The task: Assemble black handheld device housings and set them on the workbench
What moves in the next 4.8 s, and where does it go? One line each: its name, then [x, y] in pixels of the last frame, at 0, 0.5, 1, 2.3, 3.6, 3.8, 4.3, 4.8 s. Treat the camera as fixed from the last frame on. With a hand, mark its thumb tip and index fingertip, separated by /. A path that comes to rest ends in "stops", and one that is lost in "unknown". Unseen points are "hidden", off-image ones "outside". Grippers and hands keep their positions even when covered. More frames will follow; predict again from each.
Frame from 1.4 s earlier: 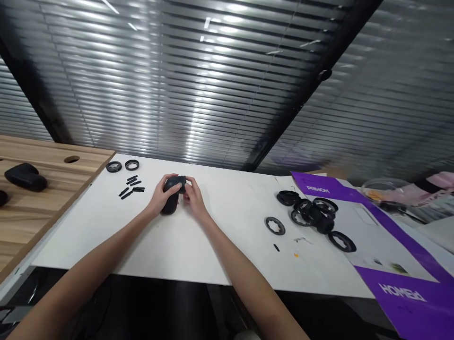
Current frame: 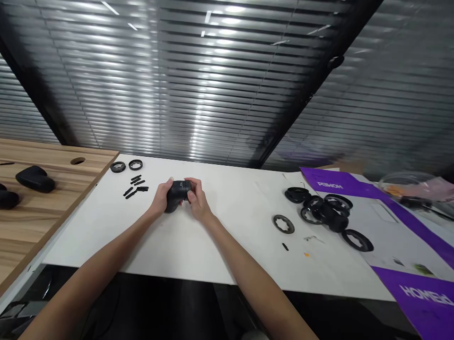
black handheld device with round metal head: [177, 193] [161, 185] [160, 186] [161, 193] [156, 192] [164, 188] [167, 186] [174, 185]
black handle cover shell: [172, 203] [164, 196] [162, 199] [163, 207] [160, 205] [168, 201] [170, 198] [179, 196]
left hand: [172, 176]/[179, 196] [154, 170]/[168, 182] [162, 174]/[164, 184] [165, 178]/[163, 192] [163, 173]/[170, 182] [161, 175]/[169, 178] [152, 170]/[171, 180] [155, 173]/[185, 184]
right hand: [186, 190]/[183, 181] [185, 180]/[179, 177] [180, 181]/[175, 182] [179, 181]/[175, 190] [180, 181]/[175, 192] [175, 185]/[173, 183] [174, 188]/[174, 182] [177, 184]/[175, 183]

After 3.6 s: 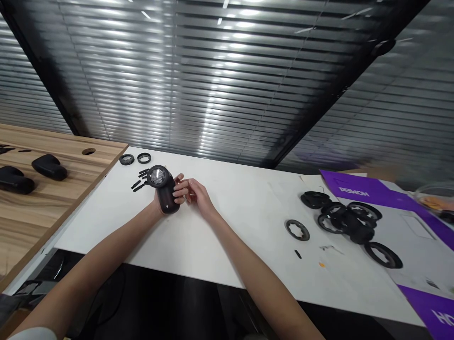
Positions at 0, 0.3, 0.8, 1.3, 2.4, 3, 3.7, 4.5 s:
black handheld device with round metal head: [163, 187] [172, 183] [175, 182] [182, 181] [188, 183] [188, 178] stops
black handle cover shell: [167, 200] [175, 197] [178, 194] [187, 193] [190, 196] [196, 186] stops
left hand: [171, 168]/[178, 178] [169, 170]/[177, 174] [161, 165]/[179, 175] [163, 168]/[193, 181] [180, 165]/[199, 179] [183, 166]/[190, 174] stops
right hand: [189, 178]/[183, 188] [183, 182]/[181, 179] [182, 184]/[182, 178] [186, 180]/[183, 179] [179, 190]/[189, 183] [184, 188]/[192, 175] [183, 187]/[193, 183] [191, 181]/[192, 179]

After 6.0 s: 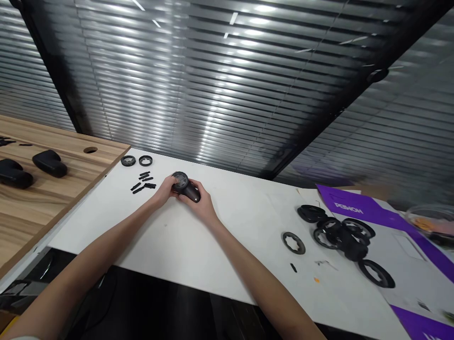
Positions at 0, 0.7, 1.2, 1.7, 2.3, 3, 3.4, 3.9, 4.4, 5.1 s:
black handheld device with round metal head: [184, 185] [185, 185] [185, 185] [184, 185] [185, 185] [184, 185] [187, 182] [195, 180] [187, 184] [187, 182]
black handle cover shell: [193, 194] [193, 193] [193, 194] [193, 193] [193, 193] [194, 193] [197, 190] [201, 191] [201, 189] [202, 185]
left hand: [179, 180]/[182, 180] [178, 179]/[182, 180] [182, 175]/[186, 179] [186, 176]/[187, 179] [186, 176]/[188, 180] [186, 175]/[188, 179] [175, 164]/[186, 175] [175, 164]/[174, 176] [184, 169]/[188, 175] [195, 191]/[187, 175]
right hand: [180, 196]/[186, 181] [181, 196]/[186, 181] [181, 195]/[186, 181] [181, 194]/[187, 181] [181, 194]/[187, 181] [182, 194]/[187, 181] [185, 191]/[189, 180] [199, 181]/[198, 178] [192, 185]/[196, 178] [195, 179]/[202, 189]

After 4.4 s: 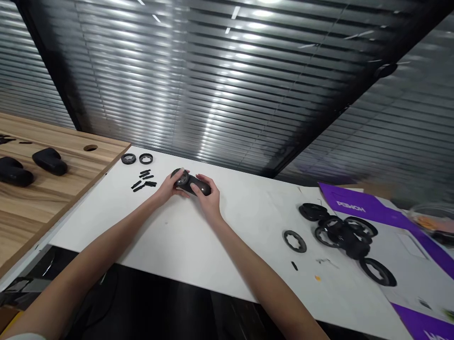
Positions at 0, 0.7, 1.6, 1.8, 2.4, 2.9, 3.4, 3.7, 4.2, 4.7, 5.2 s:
black handheld device with round metal head: [188, 182] [187, 181] [184, 177] [183, 176] [181, 174] [187, 180] stops
black handle cover shell: [201, 187] [203, 184] [206, 184] [208, 184] [211, 182] [217, 184] [205, 182] [205, 182] [204, 181] [199, 183] [198, 183]
left hand: [184, 168]/[189, 173] [196, 190]/[188, 173] [192, 183]/[187, 170] [189, 178]/[184, 168] [176, 164]/[177, 167] [186, 171]/[185, 174] [185, 170]/[184, 173] [181, 167]/[181, 171] [177, 163]/[180, 170] [177, 162]/[184, 170] [179, 166]/[182, 167]
right hand: [192, 183]/[197, 176] [196, 178]/[203, 187] [202, 176]/[201, 187] [206, 175]/[203, 187] [222, 174]/[215, 190] [228, 172]/[219, 192] [204, 176]/[205, 187] [202, 177]/[208, 184] [201, 178]/[205, 175] [194, 181]/[201, 176] [193, 181]/[200, 178]

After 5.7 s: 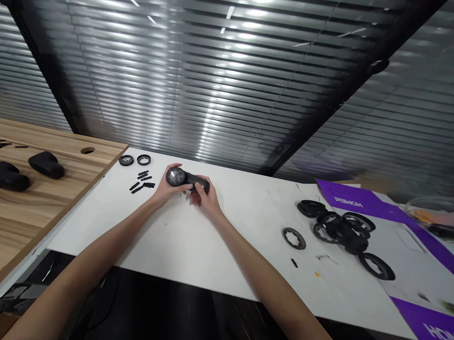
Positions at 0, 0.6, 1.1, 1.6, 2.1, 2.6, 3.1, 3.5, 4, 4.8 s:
black handle cover shell: [200, 184] [198, 189] [191, 191] stops
left hand: [190, 188]/[182, 166] [191, 184]/[185, 164] [188, 182]/[186, 164] [190, 186]/[187, 168] [189, 184]/[187, 179] [190, 180]/[183, 170] [190, 180]/[180, 171] [192, 182]/[181, 174] [189, 181]/[180, 173] [189, 180]/[180, 161]
right hand: [196, 181]/[195, 179] [185, 193]/[199, 185] [178, 201]/[190, 177] [183, 196]/[190, 178] [181, 197]/[189, 179] [188, 185]/[192, 179] [191, 185]/[190, 179] [187, 188]/[190, 181] [186, 188]/[190, 184] [196, 179]/[192, 178]

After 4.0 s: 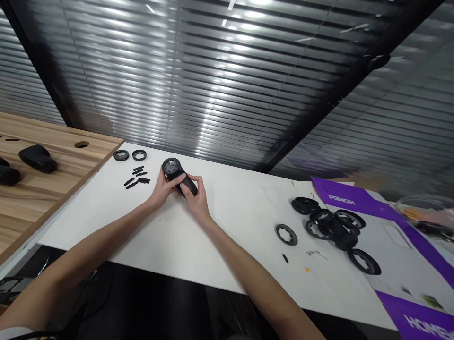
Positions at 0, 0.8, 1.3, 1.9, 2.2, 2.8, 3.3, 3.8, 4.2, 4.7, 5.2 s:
black handheld device with round metal head: [177, 175] [182, 170] [183, 172] [188, 176] [188, 177] [176, 178] [174, 174] [175, 172] [174, 171] [175, 172] [170, 174]
black handle cover shell: [188, 186] [188, 183] [188, 187] [190, 193] [190, 193] [176, 192] [176, 187] [183, 186] [183, 184] [185, 185] [177, 187]
left hand: [185, 176]/[175, 169] [184, 175]/[176, 156] [186, 181]/[181, 158] [190, 188]/[186, 162] [191, 184]/[186, 162] [176, 173]/[176, 164] [177, 171]/[173, 170] [185, 176]/[178, 166] [186, 179]/[177, 166] [185, 178]/[177, 167] [176, 177]/[180, 161]
right hand: [181, 184]/[186, 179] [191, 175]/[188, 174] [189, 178]/[190, 181] [192, 178]/[186, 180] [194, 176]/[187, 184] [179, 184]/[177, 180] [180, 181]/[178, 176] [177, 185]/[188, 173] [175, 186]/[181, 173] [176, 186]/[182, 173] [167, 195]/[182, 169]

